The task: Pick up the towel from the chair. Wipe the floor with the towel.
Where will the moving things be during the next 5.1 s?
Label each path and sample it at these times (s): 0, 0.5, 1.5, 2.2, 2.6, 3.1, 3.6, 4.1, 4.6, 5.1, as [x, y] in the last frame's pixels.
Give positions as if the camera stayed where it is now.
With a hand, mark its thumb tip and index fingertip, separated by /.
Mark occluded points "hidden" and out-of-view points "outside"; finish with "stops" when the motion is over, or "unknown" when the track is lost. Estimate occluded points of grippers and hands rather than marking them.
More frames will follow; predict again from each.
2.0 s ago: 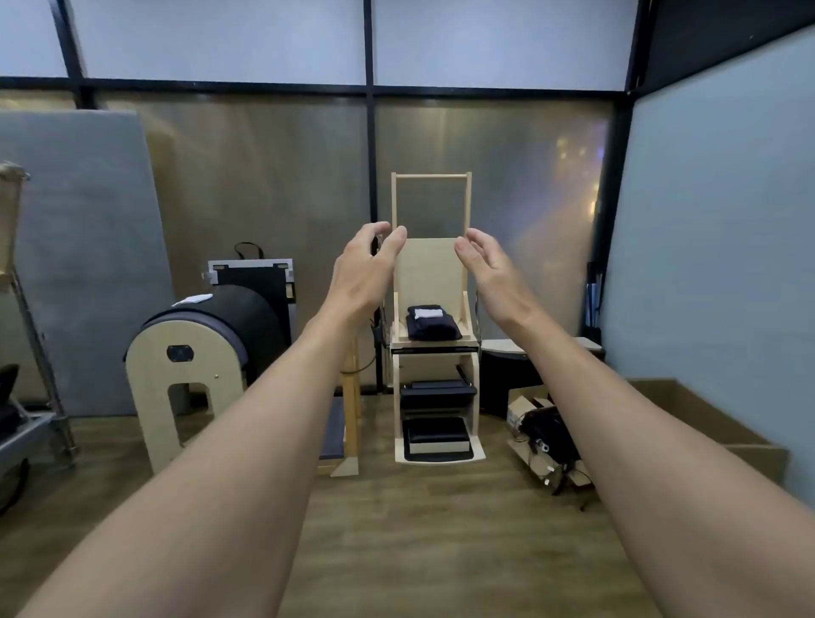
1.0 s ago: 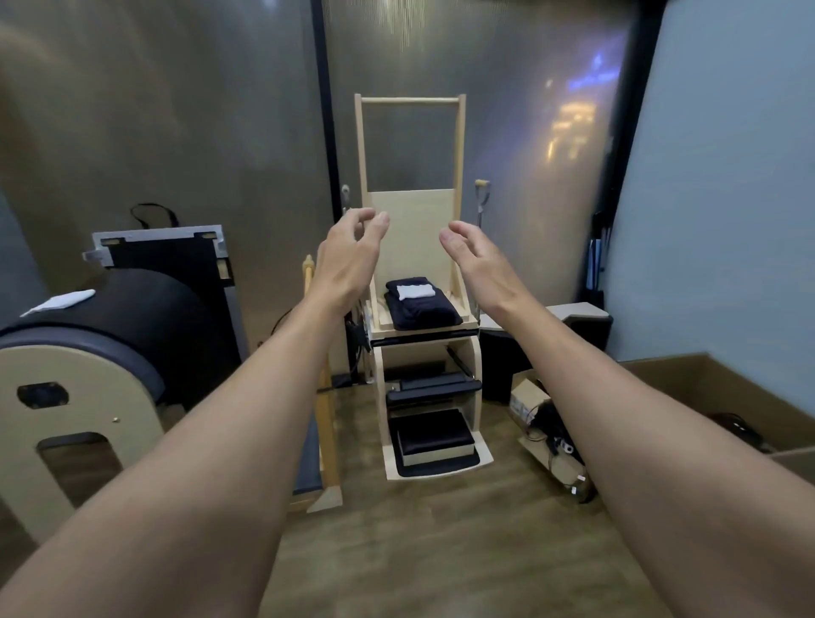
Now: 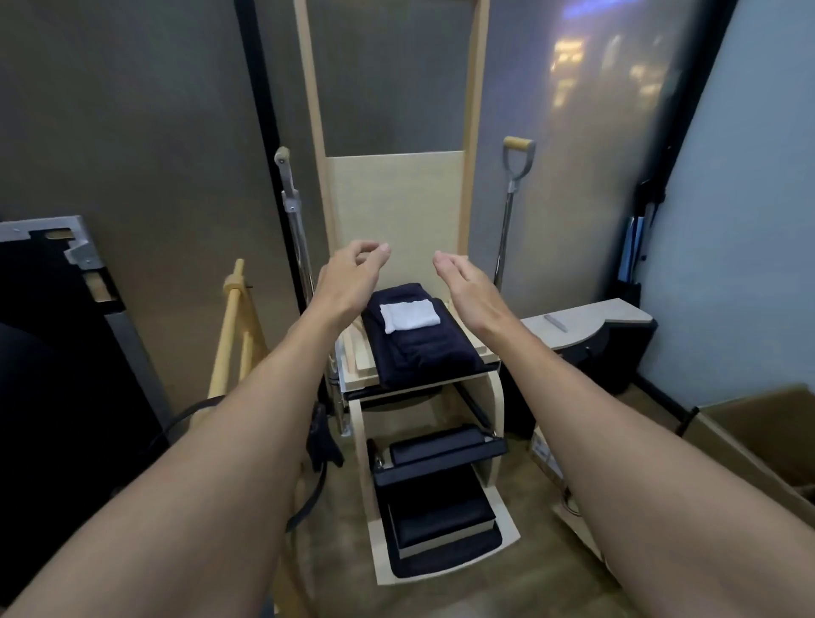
small white towel: [409, 315] [409, 315] [408, 309] [485, 265] [644, 345] outside outside outside outside outside
left hand: [387, 242]/[385, 242] [395, 253]/[386, 249] [394, 316]/[396, 316] [471, 239]/[476, 237] [637, 301]/[648, 299] outside outside outside outside outside
right hand: [437, 251]/[431, 253] [419, 247]/[417, 253] [436, 316]/[429, 312] [484, 253]/[501, 255] [656, 331]/[668, 335] outside outside outside outside outside

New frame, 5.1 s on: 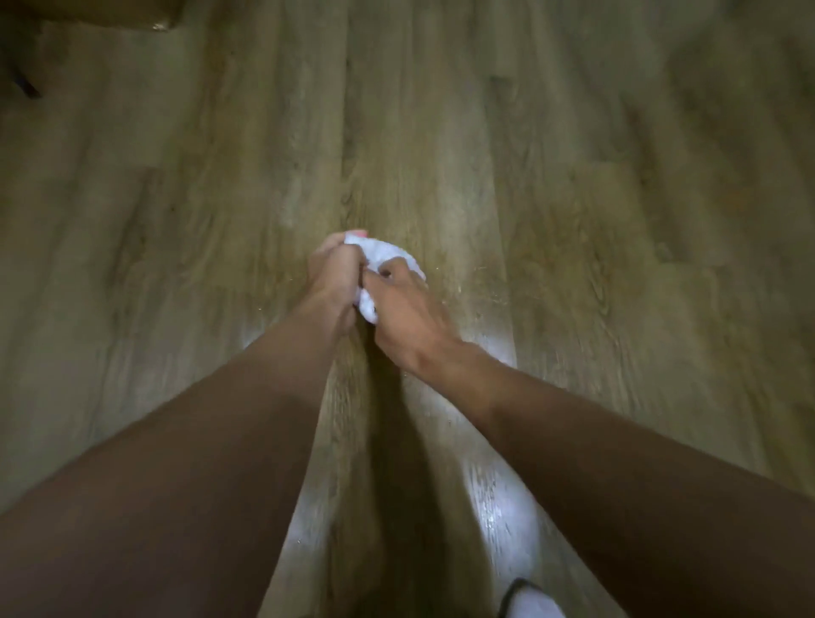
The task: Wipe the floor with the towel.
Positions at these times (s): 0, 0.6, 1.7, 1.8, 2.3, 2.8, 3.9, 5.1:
small white towel: [382, 268] [312, 286] [277, 324] [268, 311] [269, 279] [274, 262] [291, 258] [354, 277]
left hand: [356, 262]/[368, 235] [260, 275]/[267, 261] [215, 282]/[208, 276] [221, 287]/[212, 282] [215, 286]/[206, 272] [218, 284]/[210, 258] [215, 298]/[215, 263] [287, 294]/[286, 254]
right hand: [378, 313]/[355, 268] [289, 334]/[284, 289] [263, 378]/[248, 349] [260, 355]/[251, 322] [256, 328]/[242, 271] [276, 294]/[257, 250] [301, 271]/[280, 251] [353, 307]/[341, 276]

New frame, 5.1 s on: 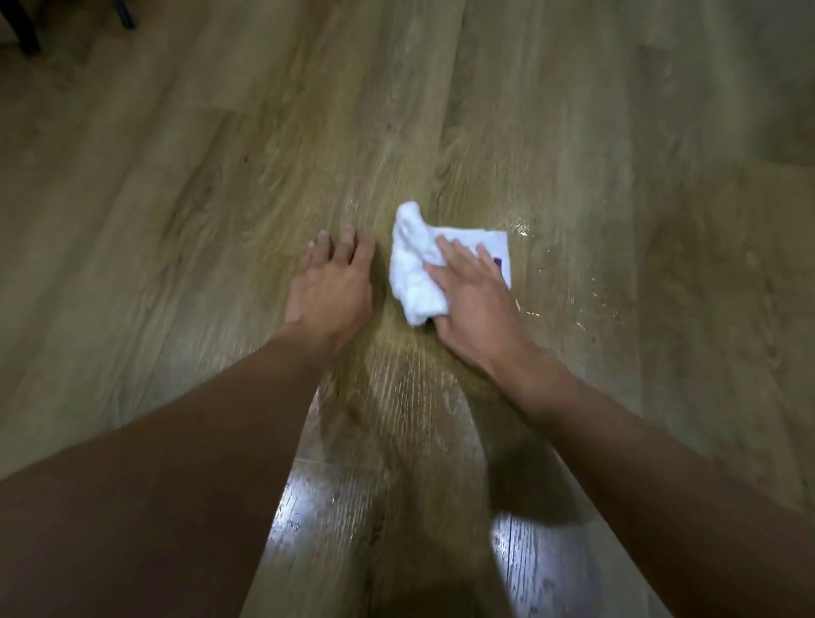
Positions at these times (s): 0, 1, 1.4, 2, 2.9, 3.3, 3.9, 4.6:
small white towel: [442, 265] [528, 246] [540, 247] [669, 247] [756, 241] [771, 251] [763, 241] outside
left hand: [359, 274]/[364, 226] [410, 263]/[399, 224] [458, 263]/[454, 222] [533, 272]/[518, 243] [634, 292]/[633, 256] [663, 284]/[635, 259] [696, 297]/[669, 261] [712, 307]/[698, 266]
right hand: [435, 302]/[426, 262] [534, 270]/[521, 232] [547, 280]/[536, 235] [666, 269]/[661, 245] [733, 256]/[727, 245] [777, 254]/[741, 244] [745, 281]/[743, 230] outside/[804, 261]

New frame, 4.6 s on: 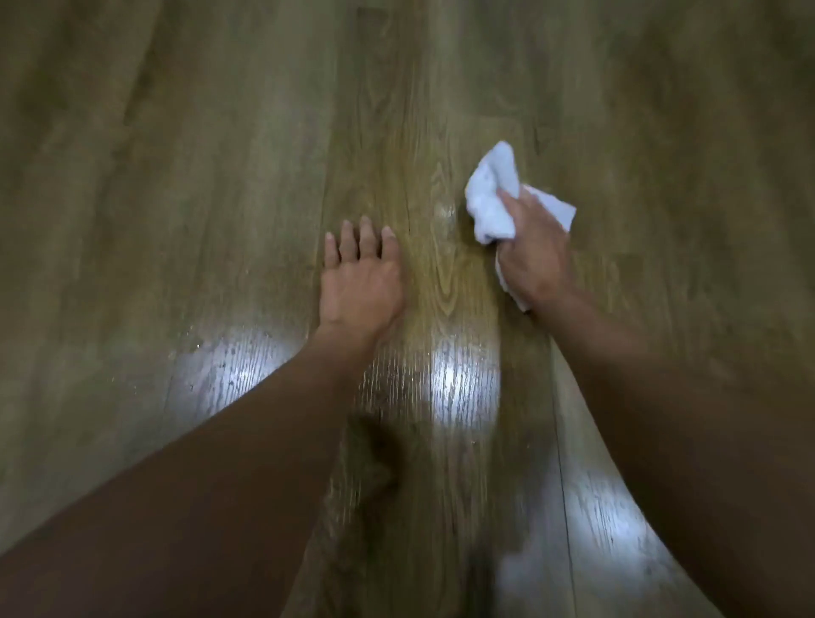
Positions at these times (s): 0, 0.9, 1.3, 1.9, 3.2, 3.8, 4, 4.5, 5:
small white towel: [511, 208] [550, 232] [561, 242] [552, 207] [698, 215] [614, 198] [641, 237] [704, 247] [736, 250]
left hand: [383, 260]/[379, 220] [446, 271]/[442, 229] [446, 272]/[446, 232] [472, 251]/[444, 232] [609, 293]/[594, 249] [607, 293]/[584, 260] [614, 287]/[584, 260] [614, 282]/[581, 260] [646, 276]/[631, 263]
right hand: [499, 214]/[486, 205] [544, 235]/[541, 226] [560, 260]/[550, 223] [545, 234]/[545, 194] [695, 245]/[684, 200] [617, 217]/[600, 187] [658, 262]/[628, 231] [716, 277]/[699, 239] [741, 285]/[723, 244]

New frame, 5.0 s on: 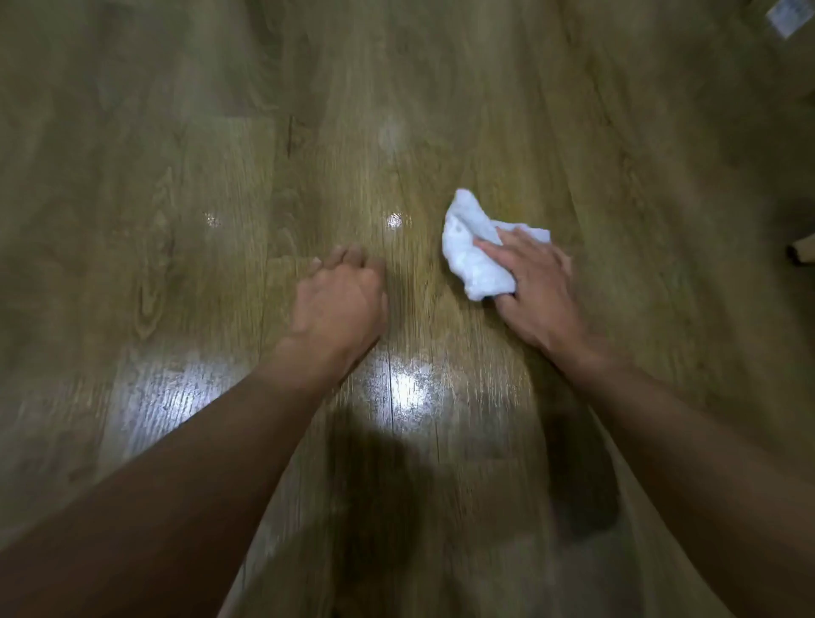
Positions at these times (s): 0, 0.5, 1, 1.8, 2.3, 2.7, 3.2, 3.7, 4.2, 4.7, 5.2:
small white towel: [486, 247] [426, 223] [429, 235] [495, 222] [513, 247] [556, 236] [589, 287] [612, 322] [597, 332] [524, 341] [424, 356]
left hand: [372, 281]/[371, 267] [342, 257]/[328, 220] [341, 260]/[330, 217] [345, 263]/[328, 218] [465, 299]/[459, 240] [491, 311]/[494, 270] [488, 314]/[495, 272] [490, 320]/[493, 276] [496, 321]/[493, 289] [447, 334]/[468, 296] [355, 369]/[362, 334]
right hand: [492, 284]/[478, 242] [437, 260]/[409, 217] [444, 266]/[412, 225] [489, 255]/[476, 202] [520, 289]/[495, 236] [544, 263]/[536, 216] [581, 329]/[573, 275] [597, 369]/[593, 316] [587, 378]/[578, 318] [508, 393]/[502, 328] [417, 402]/[405, 343]

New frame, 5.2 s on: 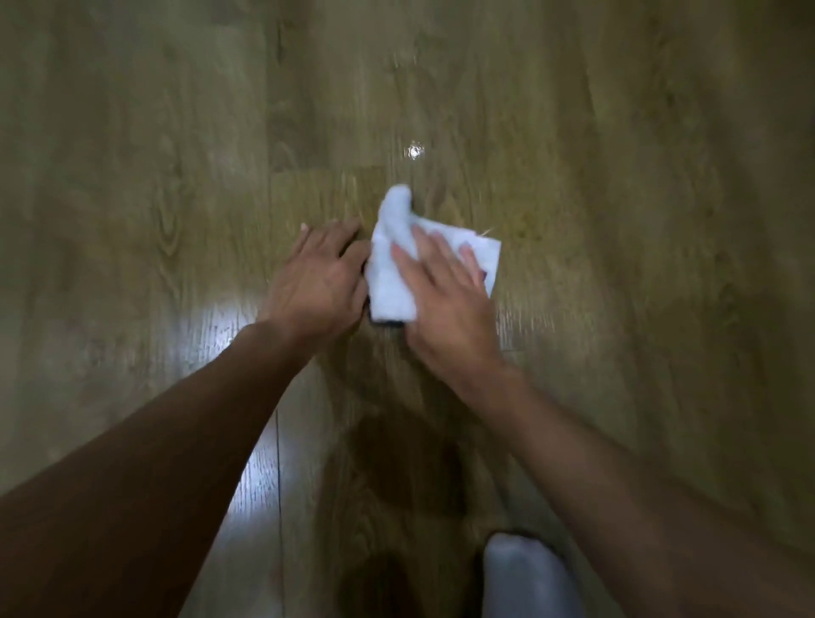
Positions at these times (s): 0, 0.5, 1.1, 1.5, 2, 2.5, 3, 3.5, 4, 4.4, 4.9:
small white towel: [424, 259] [391, 312] [382, 318] [310, 328] [275, 328] [250, 346] [213, 360] [194, 357] [120, 388] [69, 371] [30, 398]
left hand: [358, 273]/[364, 242] [294, 289]/[294, 245] [269, 307]/[279, 259] [208, 354]/[222, 301] [173, 370]/[181, 314] [149, 388]/[165, 334] [87, 417]/[110, 351] [77, 409]/[93, 350] outside/[28, 383] outside/[23, 381] outside
right hand: [418, 301]/[405, 248] [396, 358]/[370, 304] [389, 363]/[362, 306] [321, 371]/[285, 311] [295, 376]/[253, 320] [272, 387]/[227, 334] [232, 396]/[195, 349] [225, 401]/[173, 351] [135, 441]/[110, 377] [96, 419]/[44, 363] [60, 437]/[12, 402]

